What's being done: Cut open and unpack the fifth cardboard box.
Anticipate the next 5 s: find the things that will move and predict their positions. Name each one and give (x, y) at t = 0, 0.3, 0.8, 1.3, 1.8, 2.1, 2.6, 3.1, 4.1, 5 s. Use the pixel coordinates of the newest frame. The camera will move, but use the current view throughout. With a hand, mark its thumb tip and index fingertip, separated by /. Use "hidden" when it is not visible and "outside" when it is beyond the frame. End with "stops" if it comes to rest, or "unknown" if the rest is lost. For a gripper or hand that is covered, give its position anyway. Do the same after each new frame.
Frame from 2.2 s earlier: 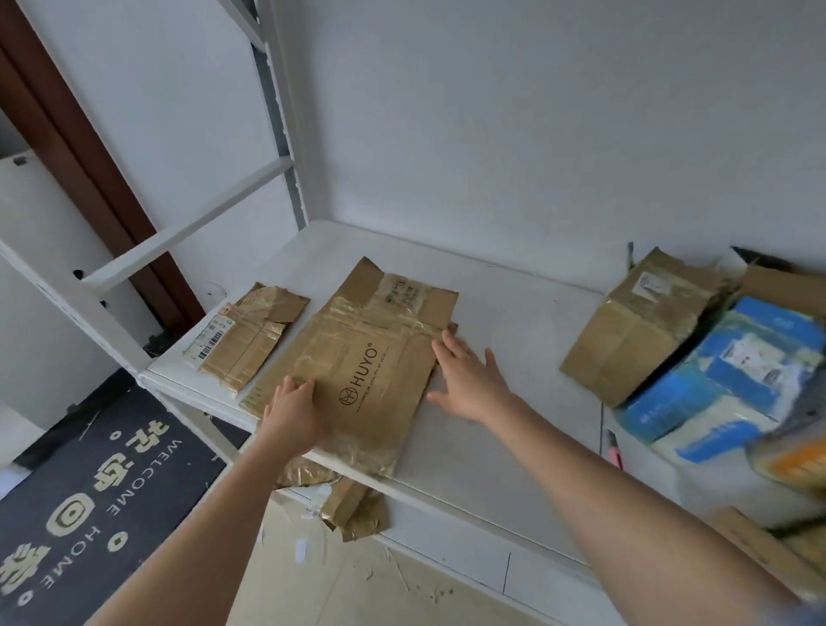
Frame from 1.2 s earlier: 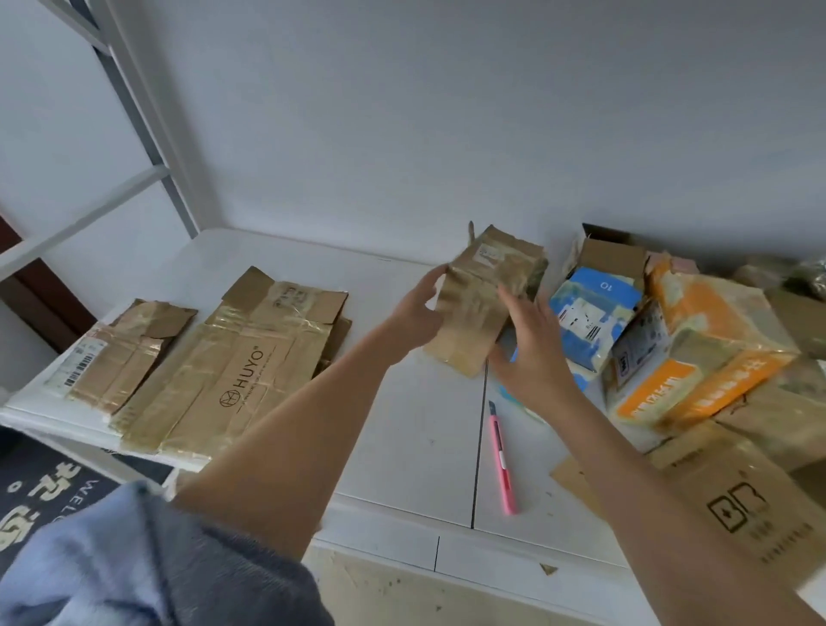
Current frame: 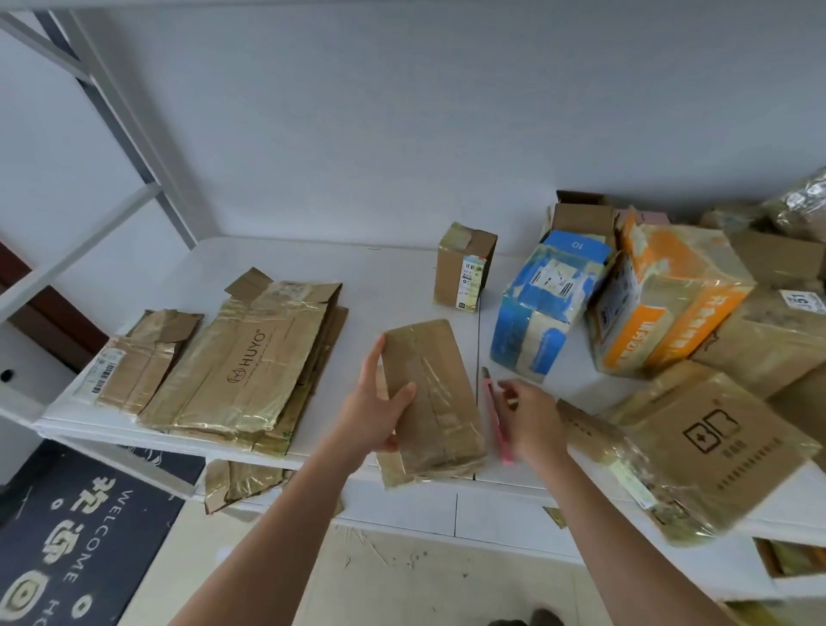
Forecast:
taped brown cardboard box: (431, 403) (434, 403) (441, 430) (453, 414) (439, 415) (415, 415) (416, 410) (427, 409) (417, 415) (415, 407)
pink utility knife: (497, 417) (492, 401) (462, 337) (479, 315) (460, 342) (463, 338) (448, 344) (462, 312) (428, 346) (521, 445)
left hand: (413, 382)/(385, 335) (414, 387)/(385, 339) (417, 407)/(390, 368) (438, 392)/(407, 359) (419, 392)/(391, 359) (394, 390)/(368, 354) (394, 389)/(369, 353) (400, 386)/(372, 353) (394, 385)/(370, 355) (391, 384)/(365, 352)
right hand: (494, 384)/(497, 380) (503, 419)/(501, 406) (446, 364)/(439, 351) (445, 380)/(464, 308) (450, 372)/(451, 354) (452, 356)/(450, 357) (462, 362)/(473, 360) (429, 320)/(427, 327) (396, 334)/(408, 346) (468, 428)/(491, 456)

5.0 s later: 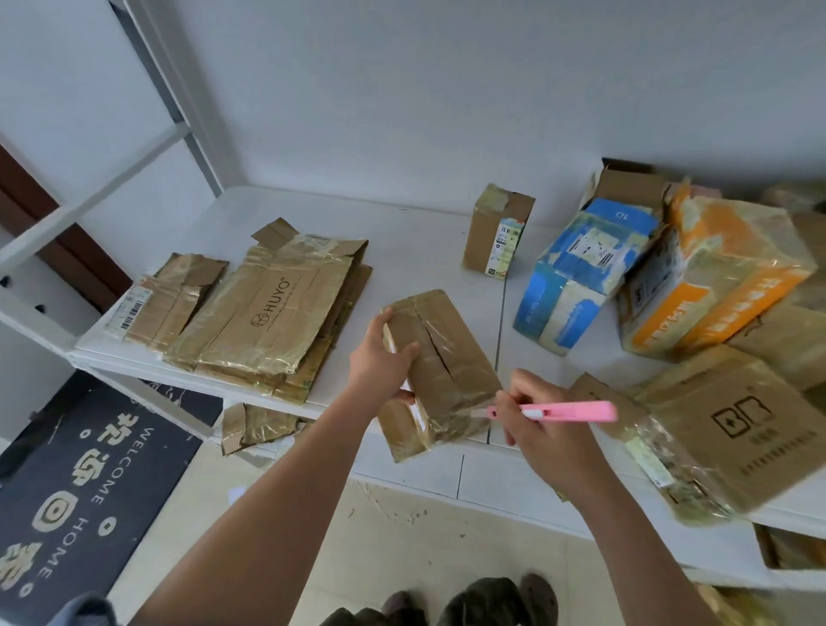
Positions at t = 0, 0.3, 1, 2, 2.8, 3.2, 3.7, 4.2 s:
taped brown cardboard box: (436, 369) (435, 372) (440, 377) (443, 364) (442, 365) (439, 369) (431, 347) (440, 341)
pink utility knife: (549, 412) (590, 426) (606, 371) (578, 362) (582, 394) (609, 407) (562, 398) (564, 390)
left hand: (416, 343)/(391, 309) (429, 342)/(409, 293) (441, 339)/(409, 303) (469, 367)/(451, 309) (468, 369)/(450, 310) (441, 329)/(410, 308) (414, 317)/(387, 296) (454, 351)/(434, 306)
right hand: (495, 390)/(517, 419) (520, 392)/(528, 397) (558, 343)/(553, 345) (540, 337)/(537, 346) (533, 373)/(538, 388) (560, 374)/(560, 384) (520, 366)/(520, 379) (528, 356)/(527, 366)

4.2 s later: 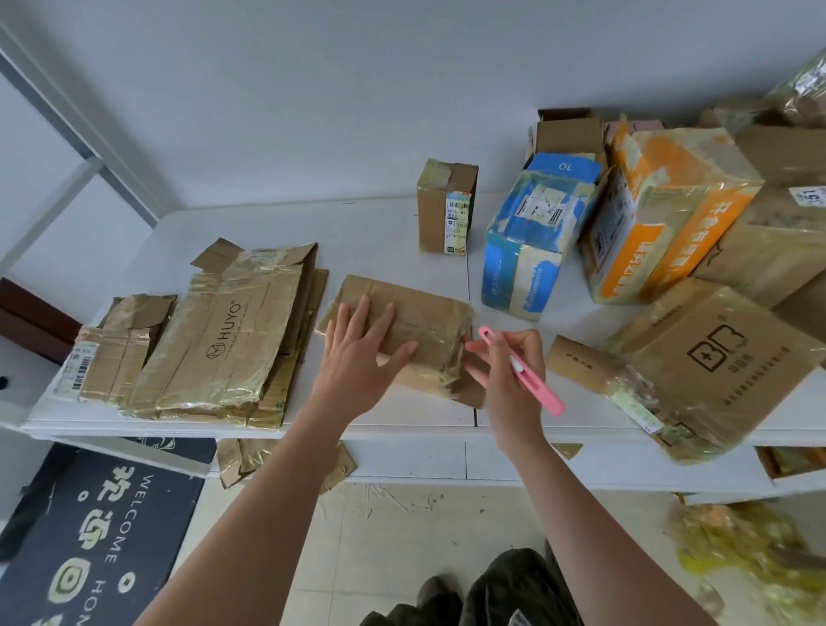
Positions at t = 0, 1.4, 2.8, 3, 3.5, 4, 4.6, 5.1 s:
taped brown cardboard box: (403, 336) (402, 337) (400, 349) (385, 358) (374, 363) (374, 364) (376, 361) (384, 361)
pink utility knife: (521, 369) (501, 394) (465, 383) stops
left hand: (417, 344)/(390, 300) (418, 359)/(389, 302) (413, 355)/(339, 303) (393, 361)/(316, 304) (362, 363)/(351, 361) (358, 362)/(348, 362) (361, 359)/(331, 350) (382, 342)/(358, 357)
right hand: (493, 333)/(493, 344) (479, 358)/(480, 373) (458, 303)/(449, 282) (392, 337)/(383, 307) (375, 354)/(388, 307) (374, 351)/(389, 315) (401, 356)/(409, 329) (418, 352)/(418, 330)

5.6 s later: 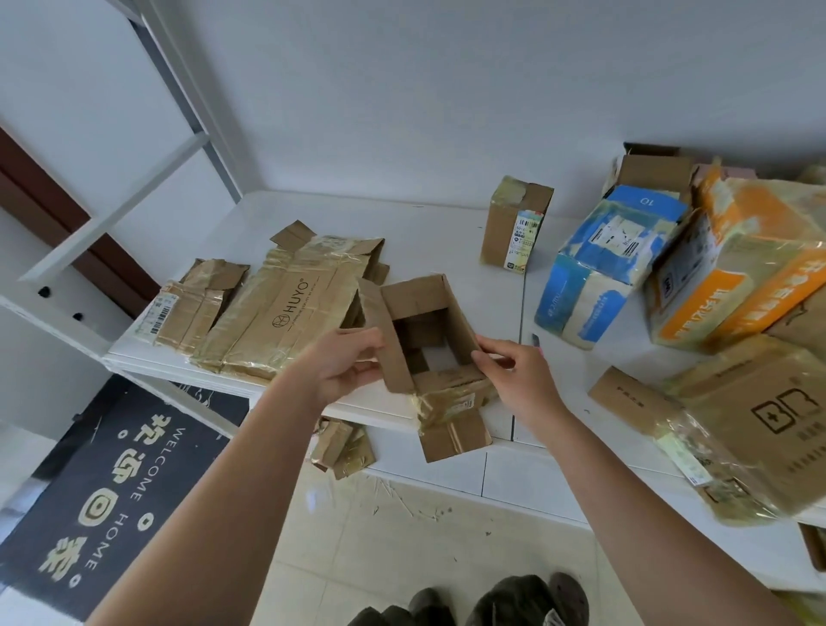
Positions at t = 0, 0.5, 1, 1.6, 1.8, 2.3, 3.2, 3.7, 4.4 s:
taped brown cardboard box: (429, 355) (467, 258) (473, 279) (420, 354) (421, 358) (437, 346) (432, 309) (449, 309) (444, 307)
left hand: (391, 342)/(398, 339) (432, 313)/(444, 287) (447, 345)/(464, 316) (380, 335)/(333, 300) (383, 353)/(338, 318) (307, 359)/(331, 333) (322, 274)/(354, 277) (340, 285)/(372, 310) (358, 301)/(322, 279)
right hand: (475, 351)/(476, 332) (505, 284)/(555, 269) (509, 302)/(539, 293) (492, 354)/(493, 299) (492, 359)/(490, 303) (522, 357)/(483, 325) (570, 258)/(534, 268) (540, 293)/(528, 289) (525, 315)/(516, 322)

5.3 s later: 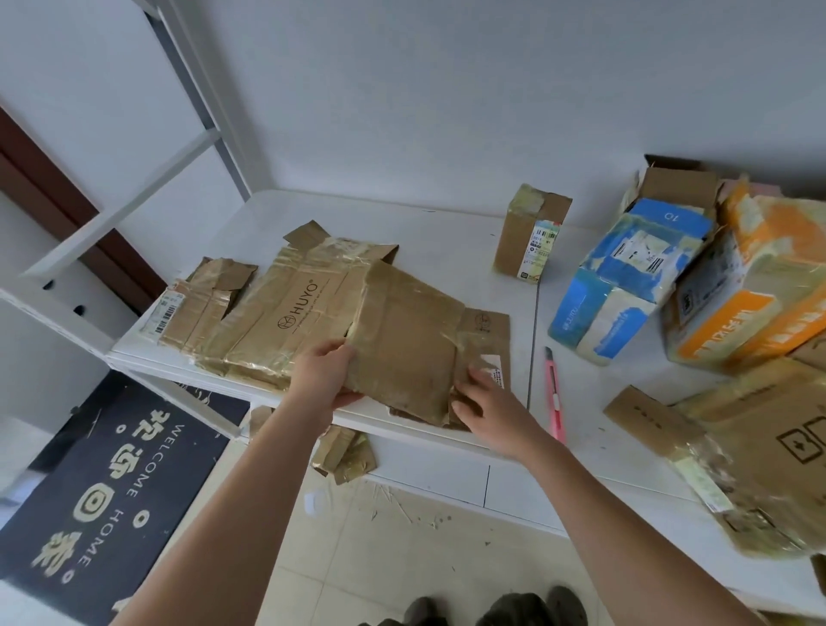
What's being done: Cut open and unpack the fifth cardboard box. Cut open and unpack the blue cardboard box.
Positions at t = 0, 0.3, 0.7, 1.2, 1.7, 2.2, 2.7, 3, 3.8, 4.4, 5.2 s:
taped brown cardboard box: (419, 348) (423, 346) (366, 251) (289, 295) (297, 317) (304, 317) (297, 310) stops
pink utility knife: (552, 394) (552, 394) (552, 394) (552, 394) (552, 394) (552, 394) (552, 394) (552, 394) (552, 394) (555, 402) (544, 281)
blue cardboard box: (626, 280) (626, 280) (626, 280) (626, 280) (626, 280) (626, 280) (626, 280) (626, 280) (495, 318) (462, 352) (481, 352)
left hand: (351, 351)/(356, 342) (383, 328)/(366, 334) (324, 302)/(319, 303) (268, 344)/(217, 336) (285, 373)/(263, 317) (279, 372)/(273, 331) (427, 278)/(431, 268) (520, 297)/(532, 266) (485, 274)/(473, 242) (451, 329)/(424, 299) (468, 329)/(425, 281)
right hand: (452, 401)/(449, 385) (458, 389)/(453, 386) (431, 295)/(479, 264) (333, 298)/(367, 258) (336, 327)/(326, 272) (337, 331)/(337, 298) (531, 277)/(544, 236) (619, 320)/(679, 281) (554, 261)/(552, 249) (554, 352)/(563, 359) (503, 260)/(505, 255)

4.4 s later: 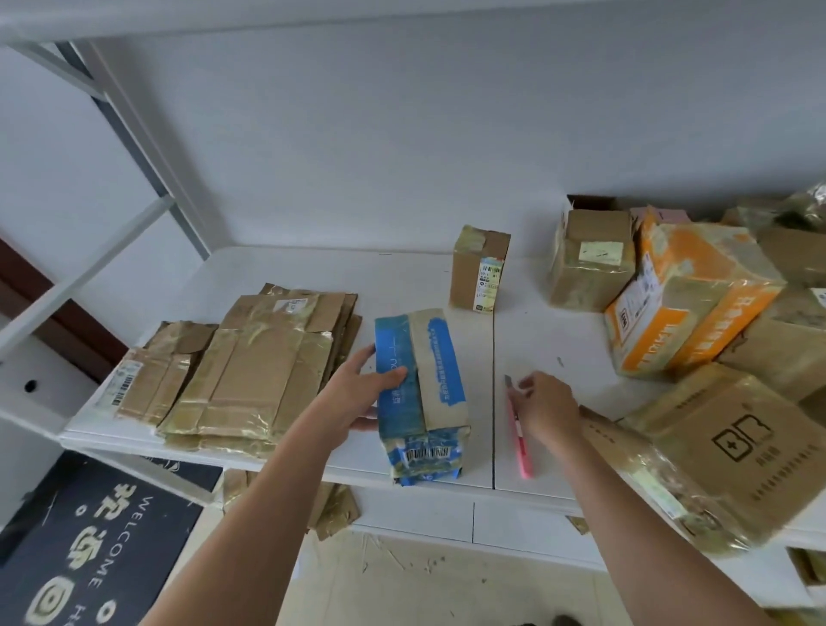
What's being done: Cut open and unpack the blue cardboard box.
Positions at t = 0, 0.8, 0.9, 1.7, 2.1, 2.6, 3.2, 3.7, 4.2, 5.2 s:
pink utility knife: (518, 428) (483, 320) (479, 314) (448, 342) (453, 347) (476, 386) (522, 459) (592, 452) (573, 412) (545, 410)
blue cardboard box: (422, 391) (441, 389) (442, 387) (438, 390) (438, 391) (434, 390) (439, 391) (445, 397) (427, 382) (425, 381)
left hand: (407, 371)/(381, 343) (423, 370)/(380, 327) (421, 368)/(381, 328) (415, 362)/(378, 333) (417, 361)/(380, 333) (411, 363)/(374, 341) (418, 372)/(370, 343) (429, 367)/(414, 315) (423, 359)/(424, 320) (448, 396)/(421, 327)
right hand: (510, 381)/(521, 385) (445, 304)/(447, 298) (442, 291)/(434, 309) (419, 320)/(420, 321) (422, 331)/(423, 332) (438, 376)/(436, 388) (469, 433)/(463, 444) (546, 409)/(550, 418) (540, 370)/(542, 378) (521, 366)/(524, 377)

